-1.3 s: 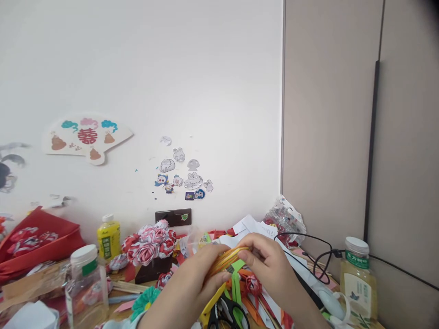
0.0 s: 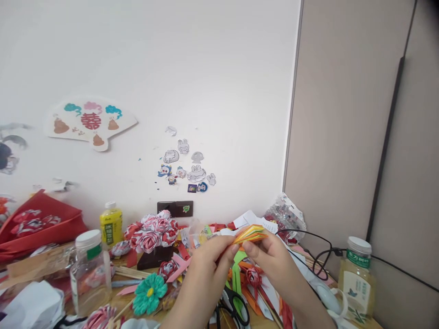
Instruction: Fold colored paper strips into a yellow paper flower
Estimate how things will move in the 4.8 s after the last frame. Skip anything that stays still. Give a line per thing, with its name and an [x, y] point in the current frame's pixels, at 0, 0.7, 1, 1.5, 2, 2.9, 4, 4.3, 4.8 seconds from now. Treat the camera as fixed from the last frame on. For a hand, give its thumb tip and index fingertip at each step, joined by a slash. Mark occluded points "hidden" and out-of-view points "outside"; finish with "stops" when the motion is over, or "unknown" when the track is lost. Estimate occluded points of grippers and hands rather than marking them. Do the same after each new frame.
bundle of folded orange, yellow and green paper strips: [243, 238] [243, 243] [244, 237] [225, 230] [242, 240] [250, 234] [242, 241] stops
left hand: [237, 244]/[244, 250] [243, 252]/[247, 258] [238, 246]/[243, 253] [228, 230]/[228, 239] [241, 247]/[237, 251] [238, 254]/[246, 233] [234, 244]/[239, 252] [225, 248]/[234, 254] [229, 252]/[239, 253]
right hand: [242, 239]/[232, 235] [243, 241]/[239, 246] [242, 239]/[237, 241] [248, 239]/[235, 222] [240, 238]/[236, 243] [241, 236]/[244, 248] [236, 245]/[236, 246] [234, 243]/[238, 247] [234, 249]/[238, 250]

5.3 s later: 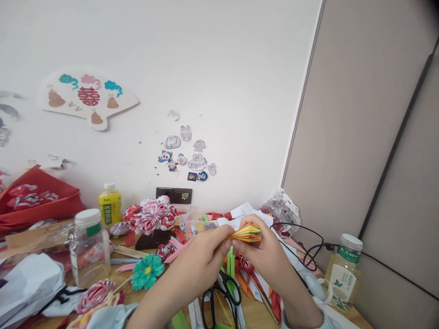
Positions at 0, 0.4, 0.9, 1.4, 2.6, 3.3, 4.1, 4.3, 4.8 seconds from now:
bundle of folded orange, yellow and green paper strips: [240, 235] [239, 238] [241, 227] [231, 226] [228, 225] [235, 270] [226, 224] [231, 231] [237, 276]
left hand: [229, 240]/[238, 247] [232, 246]/[238, 262] [233, 232]/[240, 239] [227, 228]/[229, 236] [223, 227]/[224, 237] [226, 270]/[227, 280] [224, 228]/[223, 235] [228, 231]/[226, 241] [233, 274]/[234, 289]
right hand: [232, 239]/[240, 232] [232, 246]/[237, 240] [235, 233]/[236, 234] [241, 237]/[244, 241] [227, 247]/[231, 252] [226, 237]/[225, 241] [227, 243]/[225, 250] [232, 245]/[231, 252] [227, 243]/[229, 250]

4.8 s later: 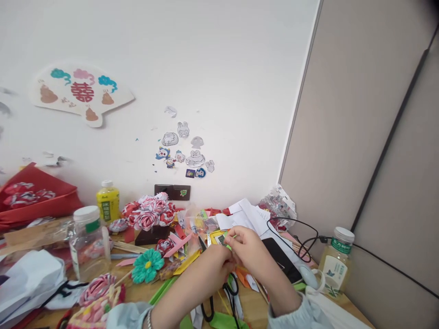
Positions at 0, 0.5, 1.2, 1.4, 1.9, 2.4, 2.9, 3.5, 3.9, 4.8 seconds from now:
bundle of folded orange, yellow and green paper strips: [235, 269] [228, 221] [246, 265] [240, 285] [232, 250] [225, 220] [231, 219] [231, 224] [224, 238] [231, 242]
left hand: [230, 267]/[231, 280] [227, 225]/[224, 238] [244, 262]/[236, 263] [227, 283]/[230, 285] [221, 239]/[220, 246] [225, 219]/[221, 226] [228, 224]/[231, 220] [233, 235]/[232, 240] [235, 232]/[234, 240] [236, 230]/[237, 237]
right hand: [225, 237]/[226, 244] [230, 237]/[227, 237] [233, 253]/[233, 242] [228, 255]/[224, 249] [230, 232]/[224, 230] [238, 224]/[232, 226] [231, 225]/[229, 225] [232, 232]/[229, 240] [226, 246]/[231, 249] [237, 230]/[247, 249]

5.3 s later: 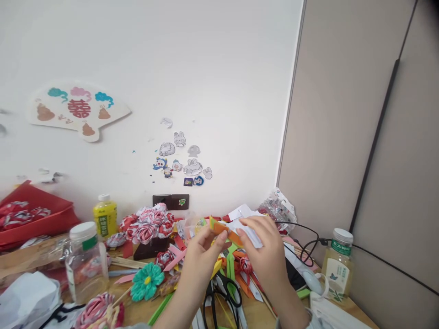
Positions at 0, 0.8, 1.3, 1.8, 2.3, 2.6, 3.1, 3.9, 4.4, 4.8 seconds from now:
left hand: [231, 229]/[227, 236] [230, 231]/[230, 230] [231, 236]/[230, 235] [228, 234]/[225, 242] [223, 226]/[213, 244] [226, 228]/[216, 243] [236, 238]/[226, 247] [228, 227]/[226, 231] [226, 232]/[223, 234] [230, 237]/[229, 233]
right hand: [240, 227]/[237, 224] [241, 232]/[233, 224] [231, 243]/[227, 235] [228, 240]/[232, 253] [222, 243]/[224, 240] [225, 243]/[227, 248] [234, 238]/[241, 252] [229, 238]/[223, 227] [228, 237]/[221, 229] [238, 234]/[231, 227]

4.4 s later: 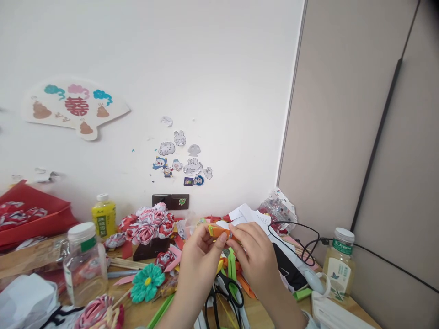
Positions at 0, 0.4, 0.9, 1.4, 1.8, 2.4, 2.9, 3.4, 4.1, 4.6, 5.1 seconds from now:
bundle of folded orange, yellow and green paper strips: [224, 233] [233, 235] [230, 237] [229, 237] [230, 245] [234, 246] [228, 237] [217, 239] stops
left hand: [230, 232]/[226, 234] [233, 237]/[232, 233] [233, 239]/[235, 242] [234, 239]/[235, 243] [227, 247]/[232, 262] [235, 251]/[235, 261] [231, 229]/[231, 260] [227, 237]/[214, 251] [228, 236]/[230, 243] [228, 235]/[227, 245] [226, 234]/[225, 244]
right hand: [231, 237]/[224, 228] [241, 233]/[235, 227] [240, 231]/[234, 239] [239, 229]/[238, 241] [232, 236]/[231, 246] [235, 233]/[236, 243] [239, 236]/[231, 240] [231, 241]/[222, 240] [233, 236]/[229, 247] [232, 237]/[228, 240] [232, 238]/[227, 242]

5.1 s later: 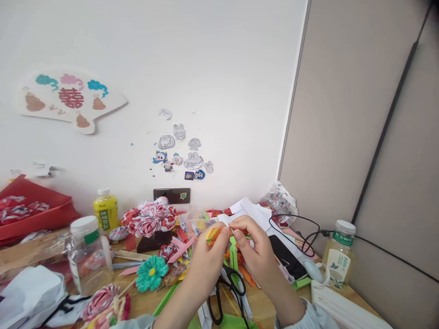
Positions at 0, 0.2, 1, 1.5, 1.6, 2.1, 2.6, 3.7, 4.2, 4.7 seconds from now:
bundle of folded orange, yellow and green paper strips: [219, 234] [223, 230] [224, 234] [228, 243] [227, 241] [232, 237] [233, 233] [233, 237] [232, 237] [234, 242]
left hand: [228, 227]/[228, 236] [232, 226]/[229, 240] [226, 219]/[213, 203] [230, 231]/[220, 207] [227, 228]/[215, 204] [237, 253]/[236, 215] [225, 240]/[224, 208] [228, 235]/[234, 233] [226, 236]/[230, 239] [230, 242]/[227, 255]
right hand: [234, 230]/[229, 234] [238, 227]/[230, 224] [233, 247]/[223, 224] [239, 254]/[218, 222] [237, 247]/[219, 223] [242, 238]/[240, 234] [242, 232]/[244, 238] [239, 239]/[240, 241] [236, 240]/[238, 245] [238, 246]/[241, 257]

